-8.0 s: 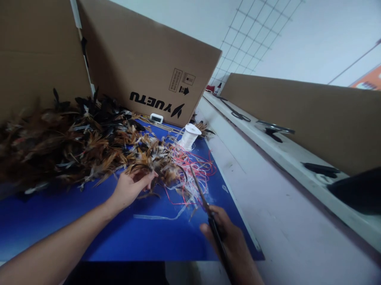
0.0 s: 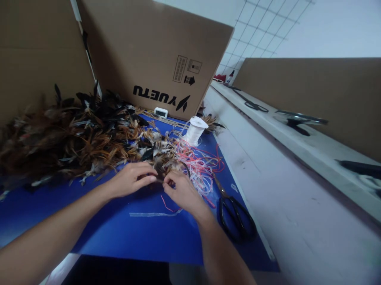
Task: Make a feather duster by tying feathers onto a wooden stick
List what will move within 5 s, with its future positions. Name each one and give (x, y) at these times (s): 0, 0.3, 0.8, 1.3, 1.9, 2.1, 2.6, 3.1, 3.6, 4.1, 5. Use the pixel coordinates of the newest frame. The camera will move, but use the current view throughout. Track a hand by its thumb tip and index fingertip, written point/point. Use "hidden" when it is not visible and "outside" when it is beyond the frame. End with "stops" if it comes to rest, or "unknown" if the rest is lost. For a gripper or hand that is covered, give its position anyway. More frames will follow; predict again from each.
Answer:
small bunch of brown and grey feathers: (161, 173) (161, 170) (160, 169) (131, 136) (123, 130) (121, 129) (123, 130) (123, 131) (125, 131) (152, 154) (158, 160)
left hand: (153, 177)/(157, 176) (153, 181)/(158, 179) (151, 171)/(153, 172) (131, 144)/(131, 148) (123, 139)/(124, 143) (122, 138)/(123, 142) (123, 139)/(124, 143) (124, 140)/(124, 144) (126, 142)/(126, 146) (148, 161)/(147, 167) (153, 169)/(152, 174)
right hand: (167, 183)/(165, 186) (170, 180)/(168, 183) (172, 173)/(172, 175) (154, 182)/(155, 183) (120, 198)/(120, 183) (129, 189)/(131, 181) (130, 182)/(132, 176) (148, 162)/(141, 154) (154, 150)/(154, 149) (163, 162)/(167, 159) (163, 165)/(167, 161)

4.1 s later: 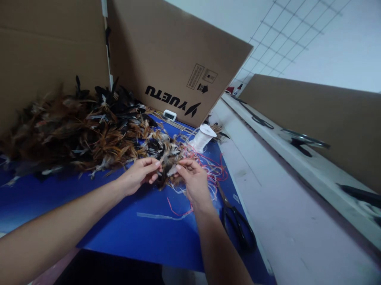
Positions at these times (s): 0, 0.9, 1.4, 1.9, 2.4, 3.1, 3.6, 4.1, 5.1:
small bunch of brown and grey feathers: (166, 156) (172, 163) (170, 163) (169, 165) (154, 147) (158, 150) (167, 161) (169, 163) (170, 167)
left hand: (162, 163)/(159, 169) (166, 171)/(164, 176) (168, 173)/(165, 179) (169, 176)/(165, 182) (157, 154)/(154, 158) (159, 157)/(157, 162) (166, 169)/(165, 173) (167, 171)/(166, 176) (168, 178)/(166, 184)
right hand: (176, 166)/(180, 163) (177, 169)/(181, 165) (174, 171)/(177, 167) (172, 171)/(175, 165) (167, 176)/(166, 174) (177, 167)/(177, 169) (181, 165)/(182, 166) (176, 168)/(176, 166) (169, 174)/(169, 175)

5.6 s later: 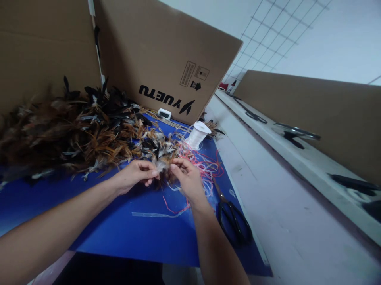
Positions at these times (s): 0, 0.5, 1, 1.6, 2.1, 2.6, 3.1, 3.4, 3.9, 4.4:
small bunch of brown and grey feathers: (163, 165) (143, 143) (144, 144) (150, 147) (161, 158) (162, 161) (163, 161) (149, 144) (148, 143) (154, 149)
left hand: (160, 172)/(158, 177) (147, 153)/(145, 156) (148, 154)/(147, 157) (151, 156)/(149, 160) (158, 168)/(155, 172) (161, 172)/(156, 177) (160, 172)/(156, 176) (150, 156)/(148, 160) (150, 155)/(146, 159) (154, 160)/(155, 160)
right hand: (170, 166)/(170, 164) (158, 182)/(156, 179) (149, 177)/(147, 177) (161, 169)/(162, 167) (166, 166)/(168, 162) (163, 170)/(165, 166) (163, 169)/(165, 167) (159, 177)/(163, 179) (167, 177)/(166, 181) (174, 176)/(175, 178)

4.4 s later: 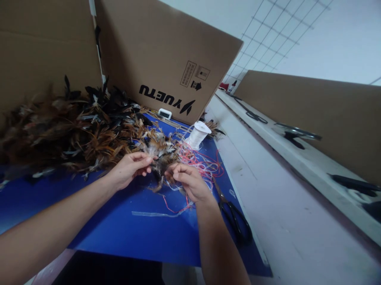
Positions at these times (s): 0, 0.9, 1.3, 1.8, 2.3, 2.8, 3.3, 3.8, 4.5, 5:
small bunch of brown and grey feathers: (154, 149) (158, 154) (160, 157) (162, 163) (164, 169) (164, 169) (164, 169) (165, 166) (159, 149) (150, 143)
left hand: (154, 160)/(155, 160) (156, 165)/(153, 168) (158, 168)/(155, 172) (154, 169)/(155, 170) (154, 172)/(154, 172) (155, 173)/(156, 171) (156, 173)/(157, 172) (155, 173)/(153, 176) (153, 160)/(150, 164) (147, 153)/(144, 156)
right hand: (174, 176)/(175, 178) (178, 167)/(174, 170) (160, 172)/(158, 169) (175, 164)/(172, 163) (167, 165)/(165, 167) (164, 166)/(163, 171) (163, 167)/(162, 171) (163, 167)/(163, 174) (182, 161)/(179, 160) (161, 181)/(159, 182)

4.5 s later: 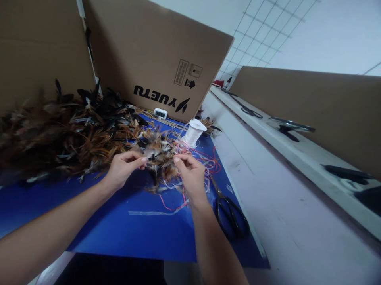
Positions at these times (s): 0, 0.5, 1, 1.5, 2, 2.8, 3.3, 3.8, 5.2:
small bunch of brown and grey feathers: (152, 149) (143, 143) (145, 143) (147, 145) (158, 156) (158, 159) (159, 159) (161, 161) (162, 164)
left hand: (147, 160)/(144, 163) (141, 153)/(138, 156) (142, 154)/(140, 157) (144, 156)/(142, 159) (155, 170)/(155, 170) (155, 171)/(153, 171) (155, 171)/(153, 171) (156, 171)/(153, 174) (151, 172)/(155, 173)
right hand: (176, 159)/(173, 158) (157, 180)/(155, 181) (154, 185)/(153, 189) (162, 170)/(164, 170) (168, 164)/(173, 159) (165, 167)/(168, 161) (158, 169)/(158, 170) (158, 170)/(160, 173) (157, 168)/(162, 172)

